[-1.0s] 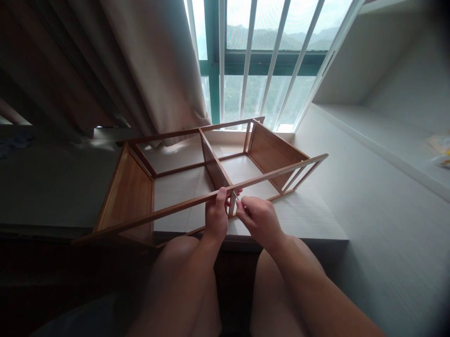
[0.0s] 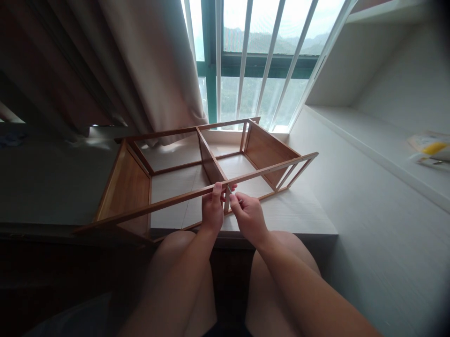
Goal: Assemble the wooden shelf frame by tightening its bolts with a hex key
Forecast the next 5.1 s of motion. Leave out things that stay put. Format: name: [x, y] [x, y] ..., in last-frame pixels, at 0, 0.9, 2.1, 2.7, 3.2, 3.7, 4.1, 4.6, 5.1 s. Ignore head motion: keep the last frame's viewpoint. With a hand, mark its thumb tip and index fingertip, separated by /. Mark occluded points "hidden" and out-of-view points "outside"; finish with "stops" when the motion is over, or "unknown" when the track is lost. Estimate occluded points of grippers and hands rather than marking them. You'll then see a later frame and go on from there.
left hand: [219, 185]/[232, 185] [219, 184]/[231, 186] [225, 197]/[229, 199] [228, 199]/[237, 193] [231, 200]/[239, 195] [227, 196]/[236, 189] [231, 191]/[235, 193] stops
right hand: [232, 197]/[238, 212] [237, 190]/[239, 209] [236, 204]/[243, 200] [238, 205]/[243, 201] [237, 205]/[241, 204] [236, 206]/[235, 205] [237, 208]/[235, 205] [238, 205]/[236, 202] [236, 204]/[235, 207]

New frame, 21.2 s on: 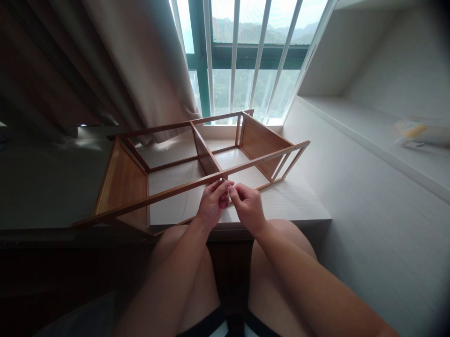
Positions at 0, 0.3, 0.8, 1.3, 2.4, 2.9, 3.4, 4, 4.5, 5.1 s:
left hand: [228, 184]/[233, 185] [228, 182]/[232, 183] [227, 181]/[232, 181] [226, 180]/[230, 183] [226, 180]/[231, 183] [227, 181]/[232, 183] [226, 181]/[230, 182] [226, 180]/[230, 182] [225, 181]/[231, 182] [225, 185]/[225, 190]
right hand: [231, 190]/[229, 201] [230, 190]/[229, 198] [231, 188]/[235, 193] [230, 190]/[238, 195] [228, 190]/[231, 199] [229, 187]/[237, 199] [227, 185]/[223, 201] [228, 183]/[222, 199] [229, 183]/[221, 200] [228, 186]/[230, 203]

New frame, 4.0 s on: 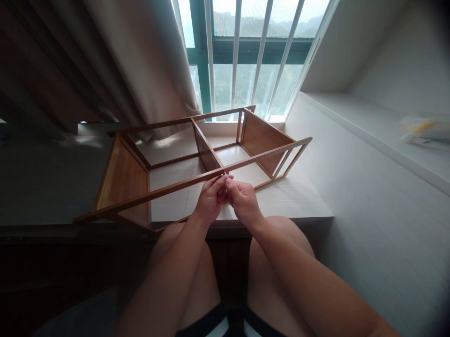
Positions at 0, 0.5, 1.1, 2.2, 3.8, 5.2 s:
small metal hex key: [226, 176] [227, 176] [226, 178] [236, 178] hidden hidden
left hand: [227, 176]/[231, 179] [227, 177]/[232, 179] [226, 182]/[226, 187] [227, 192]/[225, 183] [219, 201]/[220, 194] unknown
right hand: [229, 179]/[223, 195] [230, 180]/[222, 197] [229, 182]/[231, 200] [238, 184]/[235, 199] outside unknown

